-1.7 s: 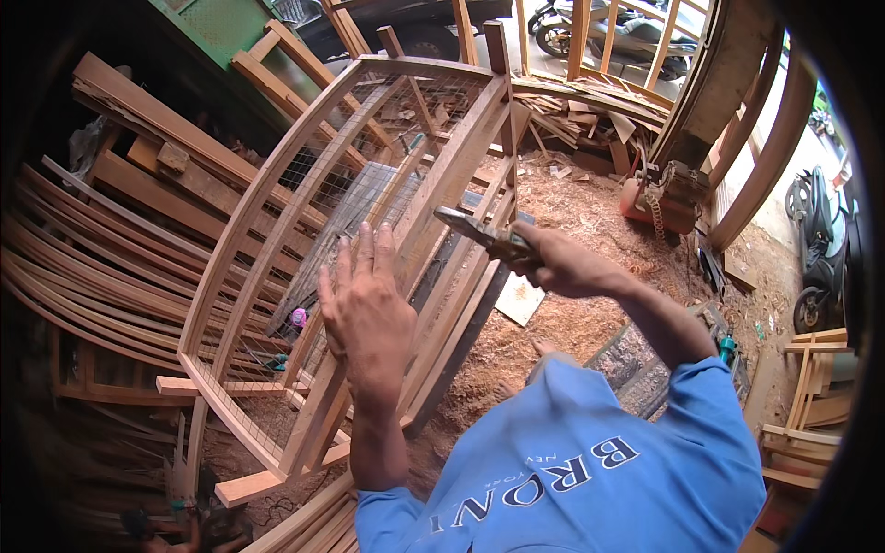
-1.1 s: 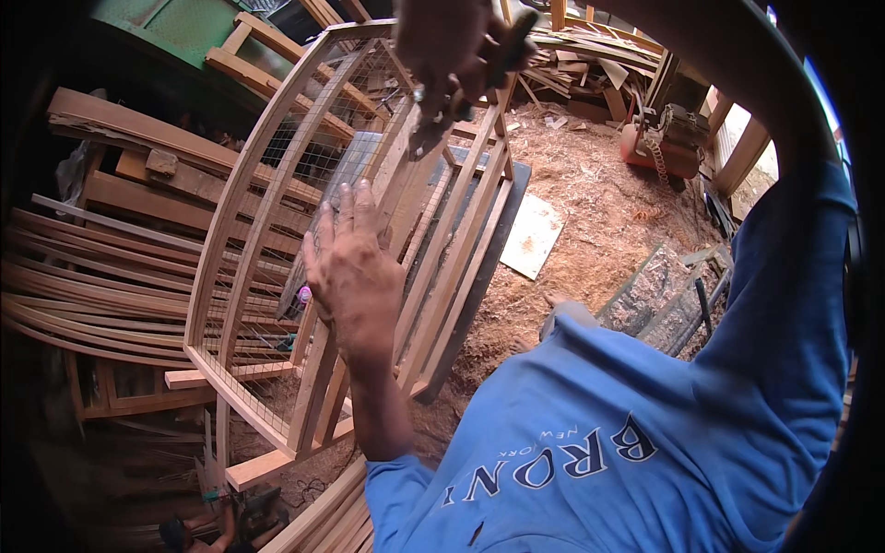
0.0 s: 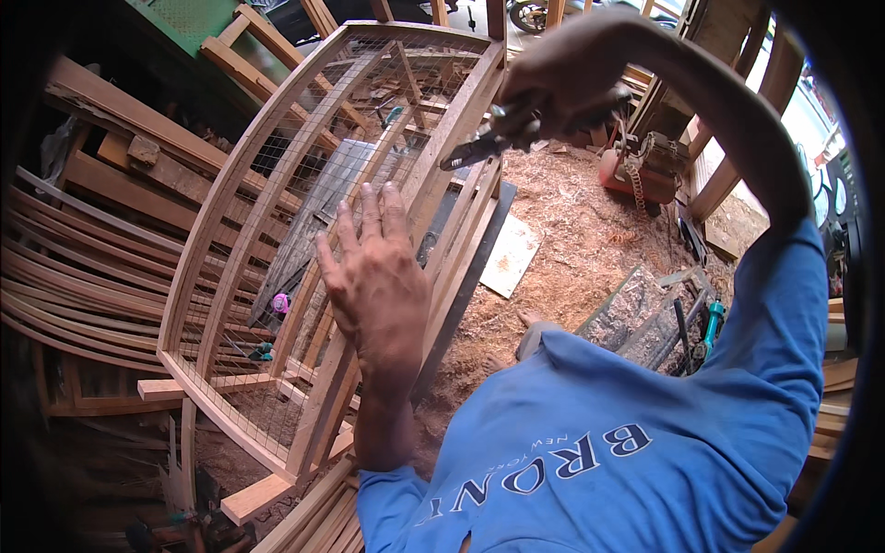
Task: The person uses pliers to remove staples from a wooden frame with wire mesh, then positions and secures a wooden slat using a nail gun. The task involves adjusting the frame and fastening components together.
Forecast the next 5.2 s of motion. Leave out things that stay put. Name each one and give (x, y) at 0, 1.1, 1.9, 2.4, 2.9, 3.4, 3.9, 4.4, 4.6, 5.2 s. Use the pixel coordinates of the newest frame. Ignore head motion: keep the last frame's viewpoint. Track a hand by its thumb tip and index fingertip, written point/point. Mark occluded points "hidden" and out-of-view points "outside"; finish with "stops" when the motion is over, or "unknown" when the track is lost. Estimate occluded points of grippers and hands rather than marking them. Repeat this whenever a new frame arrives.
combination pliers: (505, 133) (505, 183) (509, 179) (501, 187) (479, 107) (465, 222) (504, 144) (536, 181) (535, 264) (506, 236)
left hand: (377, 248)/(382, 189) (388, 241)/(380, 184) (394, 233)/(382, 184) (380, 249)/(377, 185) (383, 243)/(376, 190) (398, 250)/(374, 188) (382, 238)/(379, 181) (392, 238)/(376, 182) (410, 235)/(382, 186) (537, 236)/(497, 215)
right hand: (557, 136)/(532, 133) (533, 203)/(528, 194) (539, 198)/(530, 190) (524, 210)/(514, 199) (525, 112)/(528, 112) (471, 255)/(467, 238) (544, 149)/(530, 147) (578, 200)/(548, 192) (551, 280)/(536, 269) (540, 257)/(508, 261)

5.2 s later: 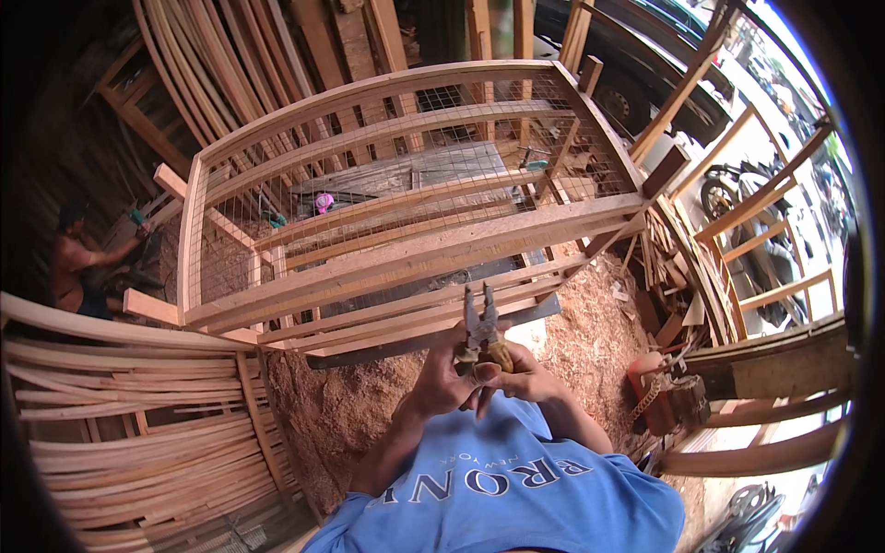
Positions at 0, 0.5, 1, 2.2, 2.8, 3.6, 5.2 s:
combination pliers: (483, 343) (454, 340) (486, 313) (469, 311) (482, 306) (479, 339) (434, 330)
left hand: (497, 369)/(495, 322) (467, 334)/(463, 314) (424, 335)/(411, 310) (402, 262)/(407, 238) (402, 260)/(409, 239) (372, 276)/(376, 247) (343, 271)/(363, 299)
right hand: (487, 382)/(468, 359) (471, 383)/(480, 324) (467, 346)/(466, 326) (492, 343)/(448, 322) (469, 337)/(467, 317) (465, 363)/(460, 357) (446, 372)/(415, 328)

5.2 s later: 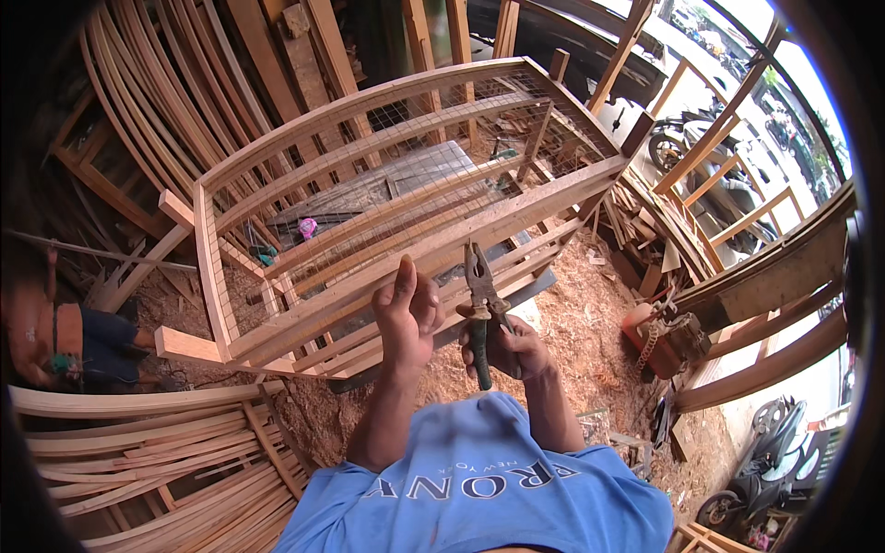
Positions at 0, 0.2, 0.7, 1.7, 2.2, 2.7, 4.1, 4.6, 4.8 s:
combination pliers: (483, 301) (492, 303) (508, 291) (502, 304) (499, 295) (503, 287) (528, 264) (483, 277) (509, 280)
left hand: (394, 262)/(418, 285) (390, 259)/(416, 283) (410, 245)/(417, 263) (408, 245)/(423, 285) (422, 293)/(408, 267) (429, 258)/(437, 219) (422, 244)/(434, 215) (431, 245)/(429, 218) (431, 245)/(429, 217)
right hand: (507, 333)/(460, 307) (520, 327)/(466, 312) (541, 297)/(486, 314) (501, 342)/(499, 317) (511, 321)/(488, 310) (504, 318)/(499, 304) (542, 283)/(538, 268) (480, 299)/(483, 266) (522, 304)/(516, 278)

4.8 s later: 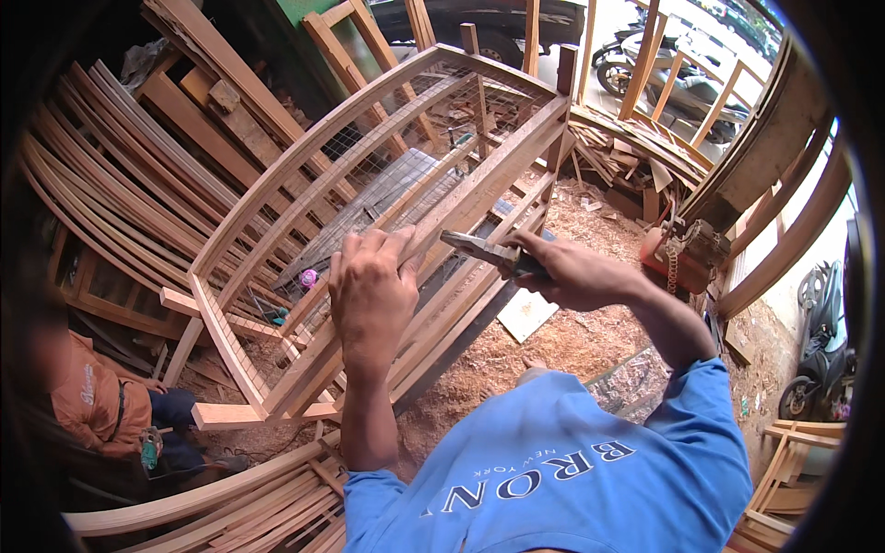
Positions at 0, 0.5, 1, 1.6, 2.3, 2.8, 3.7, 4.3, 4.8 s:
combination pliers: (501, 257) (466, 186) (470, 266) (456, 169) (493, 343) (501, 319) (482, 283) (482, 279) (484, 273)
right hand: (522, 275)/(507, 253) (507, 208)/(496, 212) (481, 289)/(469, 257) (514, 198)/(493, 201) (502, 362)/(490, 337) (518, 368)/(489, 337) (491, 305)/(467, 291) (480, 331)/(489, 263) (483, 305)/(500, 260)

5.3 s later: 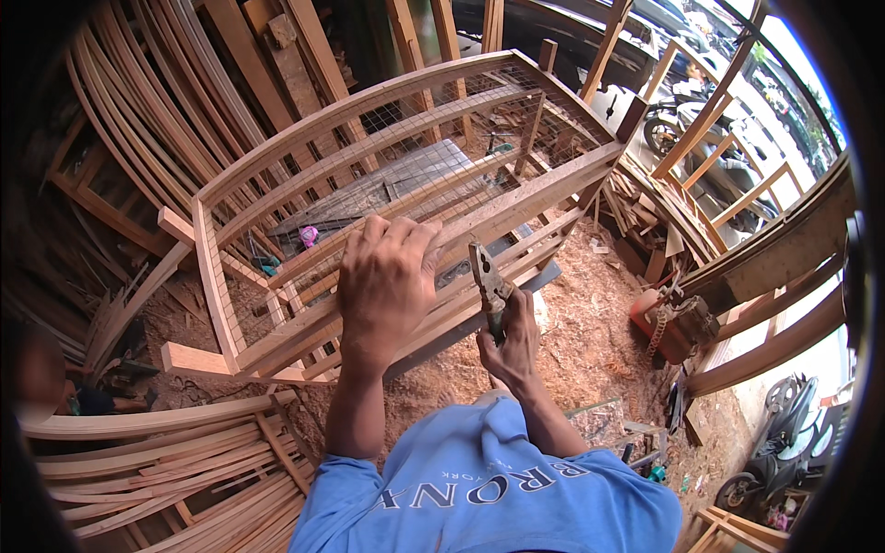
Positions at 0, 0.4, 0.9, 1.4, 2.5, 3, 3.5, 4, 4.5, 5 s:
combination pliers: (491, 293) (500, 304) (488, 315) (488, 300) (490, 290) (490, 282) (489, 284) (490, 282) (488, 289) (483, 288)
left hand: (434, 252)/(432, 224) (437, 250)/(433, 223) (417, 253)/(433, 222) (440, 249)/(434, 224) (495, 306)/(500, 274) (520, 285)/(512, 271) (434, 265)/(435, 217) (409, 254)/(436, 214) stops
right hand: (484, 329)/(501, 289) (488, 349)/(463, 307) (494, 351)/(468, 333) (500, 339)/(465, 315) (519, 314)/(481, 295) (488, 335)/(516, 287) (471, 310)/(507, 286) (471, 309)/(511, 279) (461, 338)/(484, 291) (453, 335)/(480, 290)

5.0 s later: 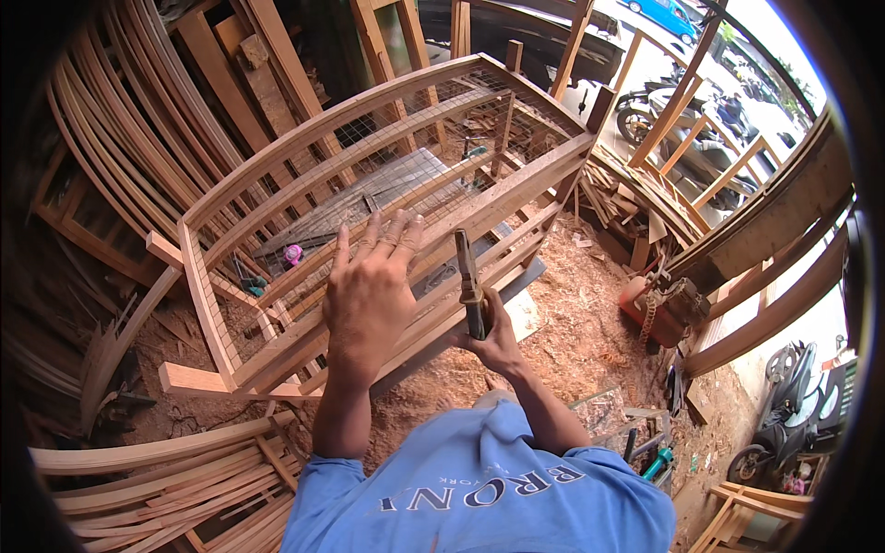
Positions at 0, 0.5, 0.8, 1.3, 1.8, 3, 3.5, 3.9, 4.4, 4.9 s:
combination pliers: (470, 288) (470, 288) (477, 279) (473, 282) (466, 282) (460, 286) stops
right hand: (445, 337)/(467, 291) (444, 335)/(468, 287) (465, 302)/(502, 275) (457, 309)/(497, 279) (448, 315)/(490, 278) (440, 326)/(472, 283) (429, 330)/(458, 287) (432, 322)/(466, 283) (432, 322)/(467, 283) (427, 329)/(457, 286)

